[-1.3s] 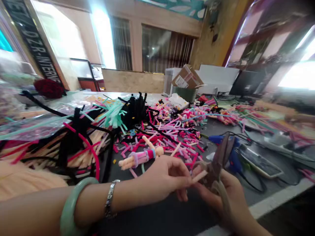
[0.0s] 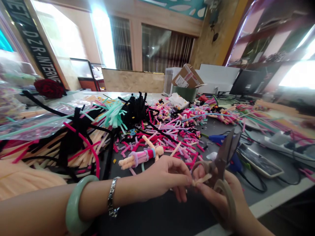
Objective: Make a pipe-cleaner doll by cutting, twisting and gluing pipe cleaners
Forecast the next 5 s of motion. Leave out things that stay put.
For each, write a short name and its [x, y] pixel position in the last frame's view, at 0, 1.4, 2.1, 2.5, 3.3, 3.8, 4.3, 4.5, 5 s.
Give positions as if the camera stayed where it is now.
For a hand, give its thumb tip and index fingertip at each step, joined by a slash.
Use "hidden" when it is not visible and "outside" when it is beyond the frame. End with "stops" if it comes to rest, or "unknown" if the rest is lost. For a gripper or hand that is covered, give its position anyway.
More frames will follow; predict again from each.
metal scissors with beige handles: [219, 170] [217, 171] [221, 174] [225, 169] [221, 172] [219, 181] [216, 181] [215, 177] [215, 176]
short peach pipe cleaner piece: [203, 180] [199, 178] [201, 183] [206, 183] [203, 186] [201, 185] stops
left hand: [198, 181]/[191, 182] [198, 180]/[191, 186] [199, 186]/[191, 189] [202, 185]/[194, 188] [198, 190]/[191, 190] [196, 190]/[188, 188] [197, 184]/[187, 187] stops

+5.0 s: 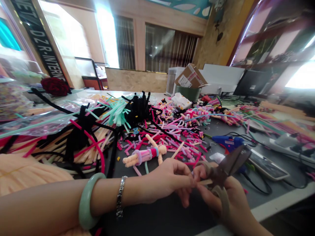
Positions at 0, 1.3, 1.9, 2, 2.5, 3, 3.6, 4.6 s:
metal scissors with beige handles: [220, 176] [206, 167] [198, 165] [196, 166] [192, 171] [190, 172] stops
short peach pipe cleaner piece: [204, 182] [194, 164] [179, 147] [178, 151] [173, 169] [171, 172] [172, 171] [171, 161]
left hand: [204, 183]/[191, 186] [187, 165]/[185, 168] [172, 147]/[171, 148] [171, 150]/[171, 149] [168, 162]/[165, 161] [167, 165]/[164, 164] [167, 167]/[163, 164] [166, 168]/[162, 165]
right hand: [198, 183]/[200, 179] [194, 180]/[197, 176] [194, 181]/[199, 169] [193, 181]/[200, 170] [193, 183]/[199, 172] [192, 183]/[199, 173] [193, 185]/[198, 176] [190, 186]/[202, 184]

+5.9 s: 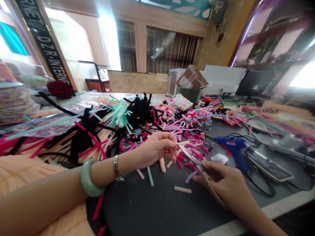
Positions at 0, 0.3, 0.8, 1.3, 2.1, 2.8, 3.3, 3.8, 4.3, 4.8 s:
metal scissors with beige handles: [197, 163] [195, 162] [194, 166] [190, 167] [190, 167] [190, 170] [195, 163] [195, 161] [194, 162] [195, 164]
short peach pipe cleaner piece: [183, 144] [183, 145] [186, 160] [182, 163] [179, 162] [178, 162] [171, 157] [172, 141] [175, 146] [177, 146]
left hand: [177, 145]/[176, 146] [179, 145]/[177, 146] [183, 159]/[183, 161] [179, 161]/[181, 165] [177, 160]/[173, 162] [179, 167]/[175, 171] [168, 160]/[164, 159] [168, 146]/[165, 146] [173, 149]/[169, 149] [172, 148]/[170, 145]
right hand: [196, 175]/[202, 176] [190, 183]/[199, 175] [190, 188]/[198, 169] [191, 186]/[197, 170] [190, 181]/[197, 169] [191, 181]/[198, 172] [194, 177]/[201, 171] [196, 175]/[200, 171] [196, 176]/[200, 176] [196, 176]/[200, 176]

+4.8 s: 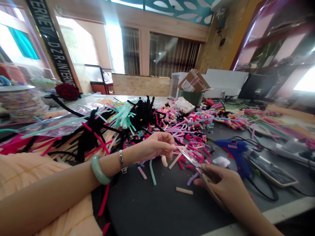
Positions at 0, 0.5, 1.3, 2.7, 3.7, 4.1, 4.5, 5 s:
short peach pipe cleaner piece: [179, 147] [184, 144] [182, 146] [184, 142] [182, 146] [182, 147] stops
left hand: [174, 149]/[172, 146] [179, 144]/[176, 149] [180, 145]/[177, 147] [181, 144]/[181, 146] [181, 150]/[180, 150] [181, 150]/[179, 151] [179, 150]/[178, 151] [177, 152]/[173, 152]
right hand: [197, 178]/[201, 178] [199, 176]/[201, 174] [198, 177]/[202, 176] [197, 176]/[202, 174] [196, 179]/[202, 178] [196, 179]/[203, 179] [194, 181]/[206, 184] [194, 183]/[202, 180]

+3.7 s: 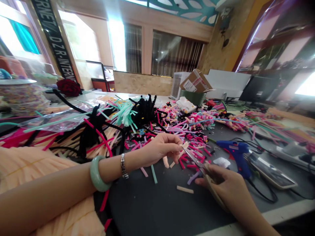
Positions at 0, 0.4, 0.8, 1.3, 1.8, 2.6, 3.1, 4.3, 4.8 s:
short peach pipe cleaner piece: [185, 146] [185, 146] [185, 146] [183, 147] [180, 147] [179, 146] [180, 147] [185, 148] [180, 142]
left hand: [184, 150]/[182, 149] [183, 149]/[181, 150] [181, 150]/[180, 150] [179, 151]/[176, 151] [178, 149]/[174, 150] [175, 148]/[173, 149] [177, 150]/[173, 151] [182, 156]/[179, 156] [181, 145]/[179, 148]
right hand: [197, 178]/[203, 178] [197, 178]/[204, 179] [195, 180]/[207, 184] [195, 183]/[202, 180] [195, 180]/[202, 177] [196, 182]/[203, 181] [197, 181]/[204, 182] [195, 182]/[203, 180] [195, 179]/[201, 176]

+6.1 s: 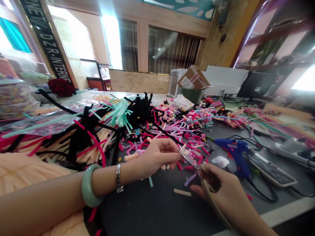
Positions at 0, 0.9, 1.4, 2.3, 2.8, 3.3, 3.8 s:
metal scissors with beige handles: [197, 168] [201, 168] [199, 166] [201, 162] [194, 173] [192, 179] [198, 186]
short peach pipe cleaner piece: [183, 151] [181, 150] [181, 152] [183, 155] [184, 157] hidden hidden
right hand: [191, 186]/[200, 182] [194, 180]/[202, 179] [192, 180]/[201, 169] [207, 176]/[209, 169] [208, 189]/[204, 175] [204, 179]/[203, 182] [210, 188]/[203, 183]

